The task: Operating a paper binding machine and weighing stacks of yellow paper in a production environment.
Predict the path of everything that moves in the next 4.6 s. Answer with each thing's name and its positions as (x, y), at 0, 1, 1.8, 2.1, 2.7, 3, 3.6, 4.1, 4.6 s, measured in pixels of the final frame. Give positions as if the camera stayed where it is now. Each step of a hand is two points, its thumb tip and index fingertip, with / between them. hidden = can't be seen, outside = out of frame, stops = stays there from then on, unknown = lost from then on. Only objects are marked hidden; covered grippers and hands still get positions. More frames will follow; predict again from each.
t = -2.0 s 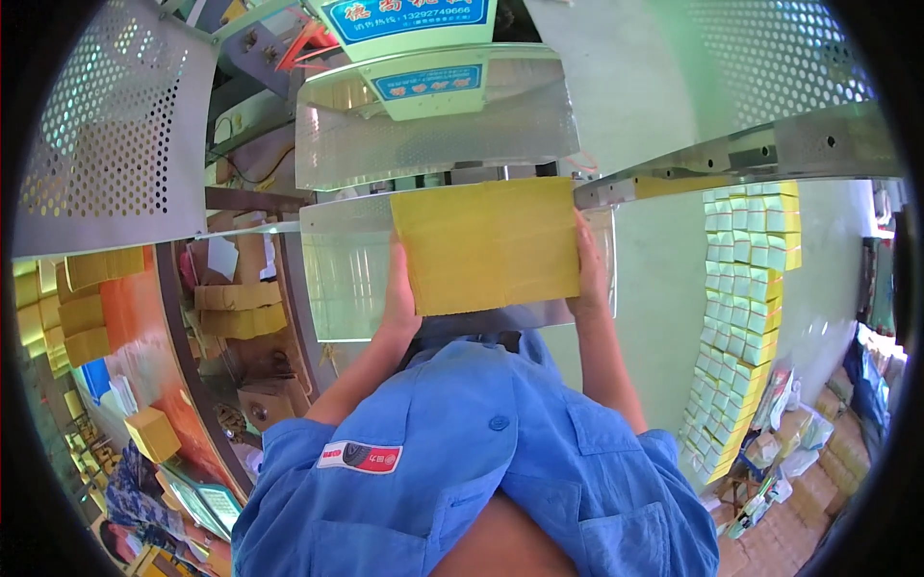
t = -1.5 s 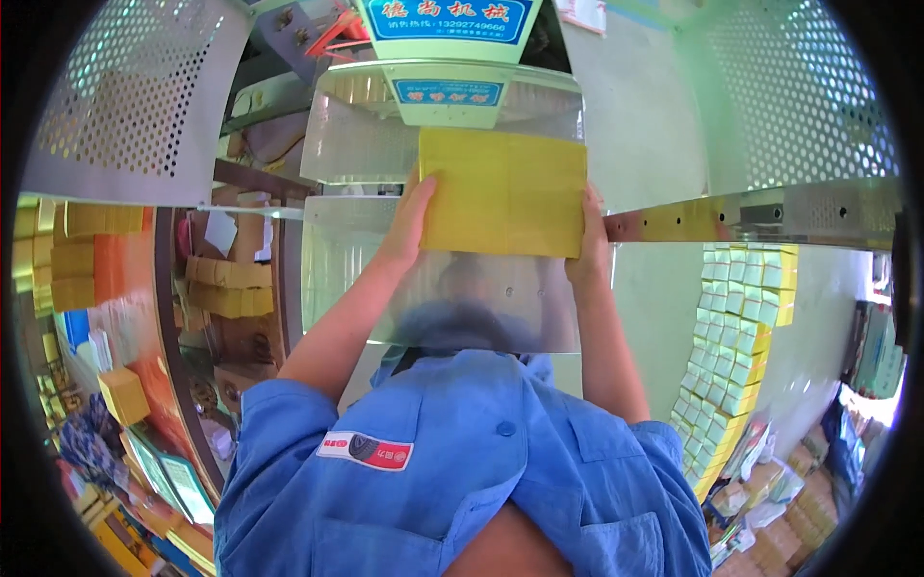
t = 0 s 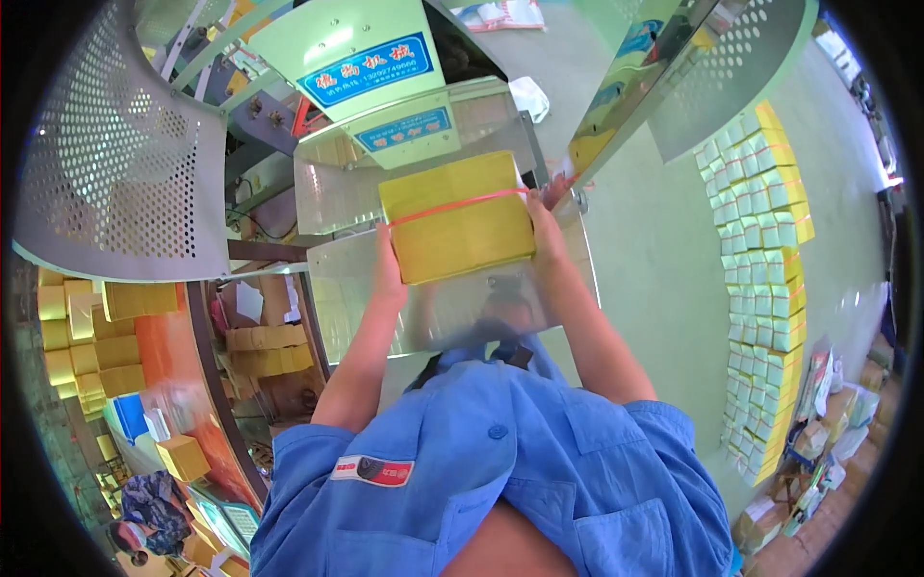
stack of yellow paper: (458, 218) (423, 280) (694, 375) (732, 339) (774, 297) (776, 281) (793, 276) hidden hidden
left hand: (384, 226)/(410, 215) (380, 286)/(403, 276) (732, 355)/(733, 365) (762, 306)/(762, 317) (789, 267)/(790, 276) (783, 256)/(784, 261) (775, 264)/(762, 273) (603, 434)/(586, 437) (582, 525)/(585, 519)
right hand: (529, 195)/(521, 188) (497, 254)/(490, 251) (741, 414)/(736, 397) (775, 368)/(767, 359) (811, 287)/(801, 289) (808, 260)/(799, 259) (823, 282)/(817, 280) (688, 202)/(680, 199) (516, 331)/(519, 329)

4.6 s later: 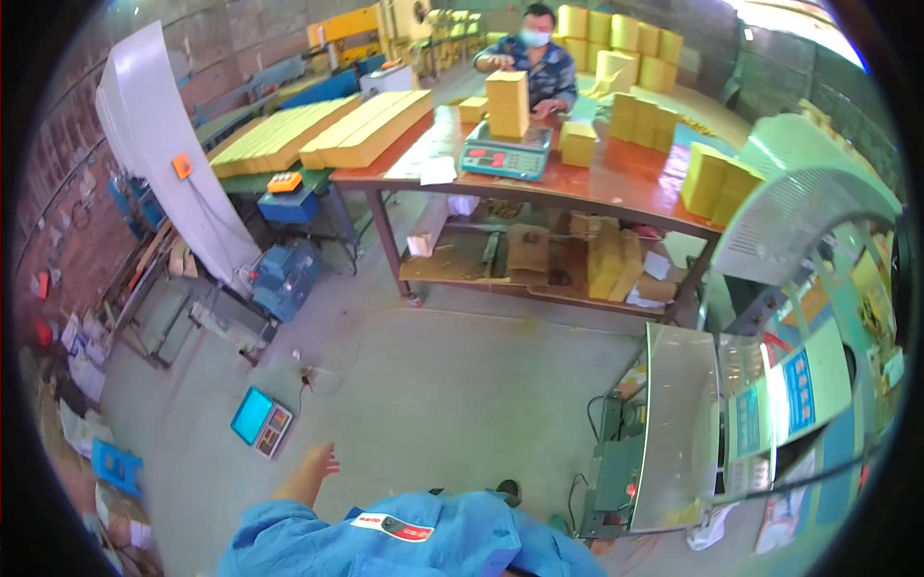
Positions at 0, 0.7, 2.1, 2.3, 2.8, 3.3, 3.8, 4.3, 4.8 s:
white paper sheet: hidden hidden (436, 169) (436, 167) (435, 164) (434, 166) (433, 165) (439, 166) (433, 138)
white paper sheet: hidden hidden hidden hidden (445, 174) (447, 175) (445, 173) (446, 166) (517, 151)
left hand: (331, 438)/(330, 442) (439, 176)/(435, 177) (442, 171)/(441, 175) (443, 166)/(441, 171) (444, 162)/(440, 170) (441, 168)/(438, 170) (442, 167)/(438, 170) (437, 169)/(436, 171) (430, 131)/(436, 128)
right hand: (570, 471)/(566, 474) (484, 292)/(480, 296) (448, 175)/(452, 172) (446, 176)/(449, 174) (446, 173)/(447, 171) (450, 175)/(453, 178) (450, 174)/(453, 172) (450, 168)/(454, 173) (529, 162)/(531, 165)

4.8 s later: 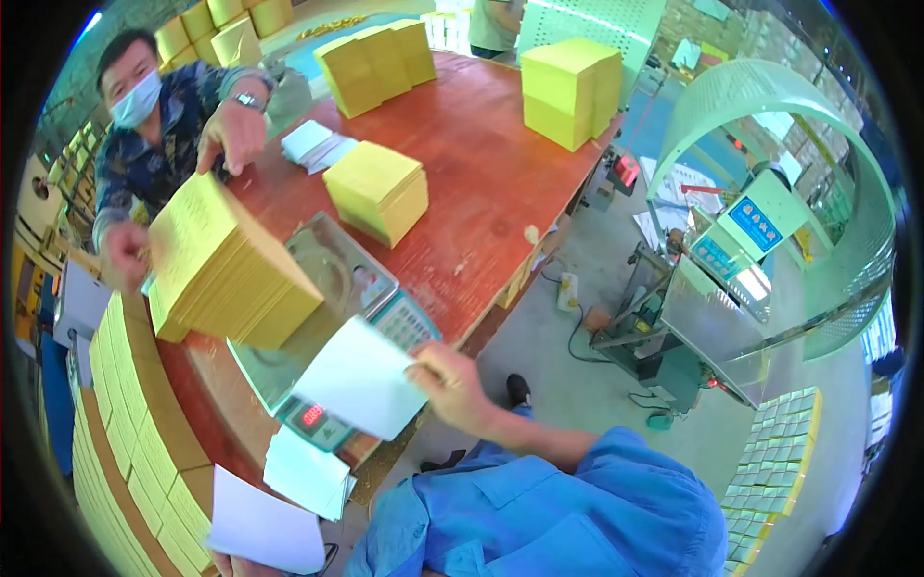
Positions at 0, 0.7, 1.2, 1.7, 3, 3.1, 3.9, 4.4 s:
stack of yellow paper: (557, 100) (557, 100) (557, 100) (551, 109) (724, 343) (726, 346) (710, 347) (715, 349)
white paper sheet: (266, 522) (553, 58) (539, 74) (534, 89) (708, 310) (704, 320) (685, 301) hidden
white paper sheet: (362, 376) (527, 174) (532, 181) (569, 148) (753, 370) (758, 371) (738, 357) hidden
left hand: (247, 520)/(236, 500) (533, 52)/(529, 51) (525, 66)/(510, 60) (535, 69)/(518, 71) (712, 315)/(710, 292) (711, 321)/(709, 297) (687, 307)/(684, 314) (686, 308)/(682, 316)
right hand: (408, 373)/(416, 372) (546, 171)/(543, 170) (550, 178)/(545, 176) (589, 149)/(588, 148) (760, 369)/(753, 360) (760, 370)/(754, 363) (741, 369)/(739, 363) (756, 363)/(745, 362)

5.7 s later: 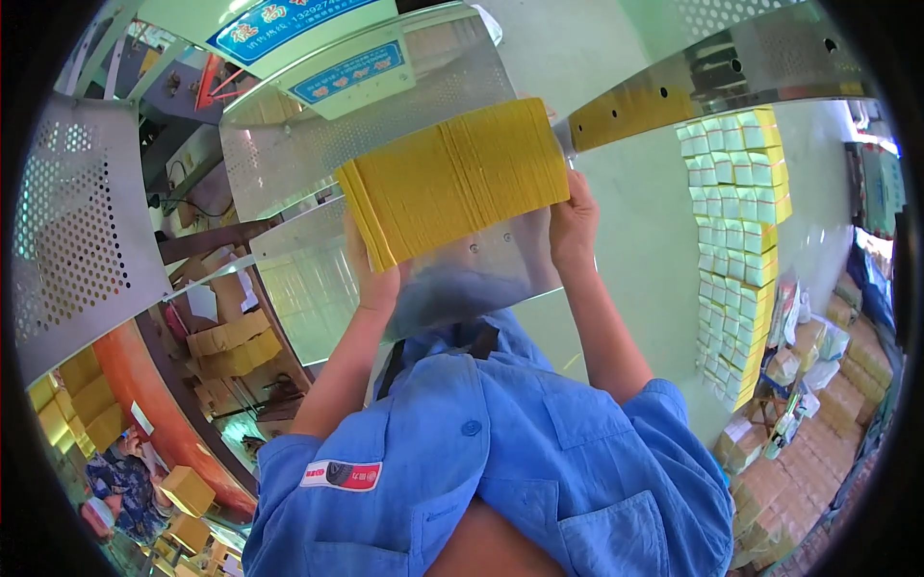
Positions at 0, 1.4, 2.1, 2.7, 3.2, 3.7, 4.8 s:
stack of yellow paper: (455, 182) (465, 167) (437, 202) (432, 240) (438, 238) (429, 184) (431, 149)
left hand: (394, 229)/(379, 204) (388, 201)/(380, 169) (340, 231)/(356, 213) (332, 266)/(352, 249) (332, 264)/(352, 243) (340, 219)/(361, 188) (328, 179)/(367, 157)
right hand: (547, 190)/(549, 164) (389, 207)/(363, 149) (537, 201)/(539, 182) (537, 189)/(520, 199) (536, 198)/(520, 188) (531, 150)/(507, 129) (510, 119)/(506, 116)

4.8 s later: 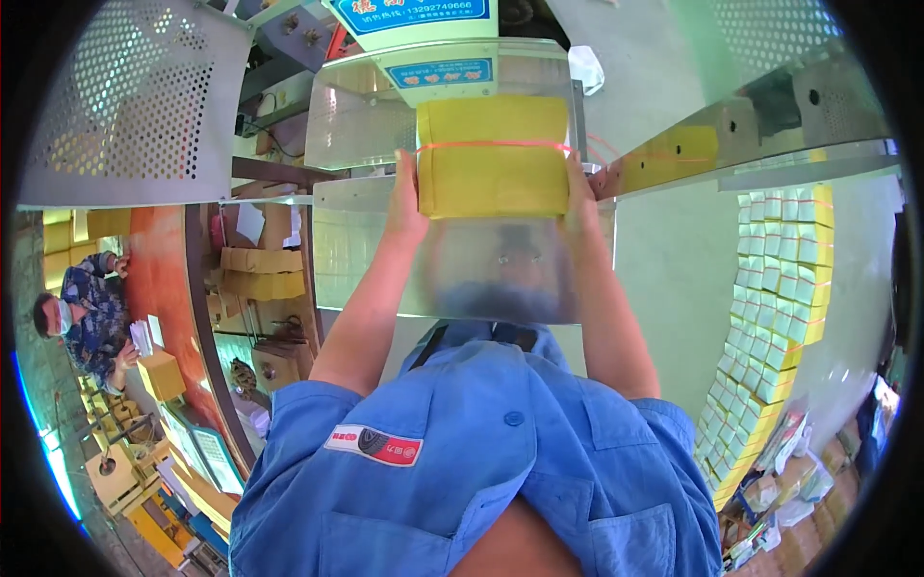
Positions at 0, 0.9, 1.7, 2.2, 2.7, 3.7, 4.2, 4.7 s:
stack of yellow paper: (492, 159) (468, 231) (550, 350) (722, 431) (784, 411) (797, 359) hidden hidden
left hand: (397, 155)/(437, 149) (391, 228)/(401, 231) (482, 300)/(500, 298) (726, 396)/(724, 397) (792, 384)/(789, 376) (781, 353)/(773, 345) (647, 423)/(627, 417) (582, 497)/(569, 500)
right hand: (569, 154)/(568, 150) (543, 223)/(544, 218) (606, 368)/(605, 342) (724, 458)/(729, 435) (780, 443)/(782, 422) (812, 349)/(809, 340) unknown

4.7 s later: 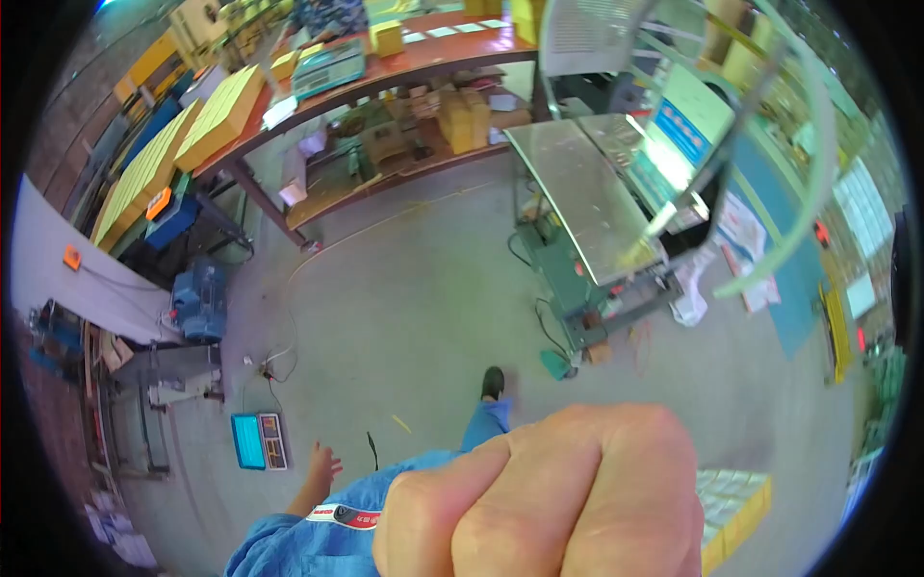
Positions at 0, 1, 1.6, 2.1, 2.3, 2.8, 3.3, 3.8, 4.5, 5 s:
white paper sheet: hidden (278, 111) (276, 118) (274, 115) (273, 112) (270, 109) (273, 111) (271, 112) (252, 93) (377, 20)
white paper sheet: hidden hidden hidden hidden hidden (265, 83) (265, 83) (270, 94) (282, 58) (445, 38)
left hand: (332, 450)/(320, 440) (287, 137)/(284, 138) (278, 126)/(278, 129) (274, 129)/(278, 121) (279, 119)/(283, 120) (277, 113)/(279, 118) (278, 118)/(280, 119) (276, 123)/(277, 120) (239, 95)/(243, 88) (375, 20)/(377, 16)
right hand: outside (316, 54)/(315, 61) (319, 114)/(317, 119) (297, 118)/(296, 115) (291, 115)/(287, 114) (287, 115)/(282, 115) (287, 105)/(289, 99) (288, 116)/(292, 115) (299, 82)/(301, 79) (465, 62)/(469, 63)

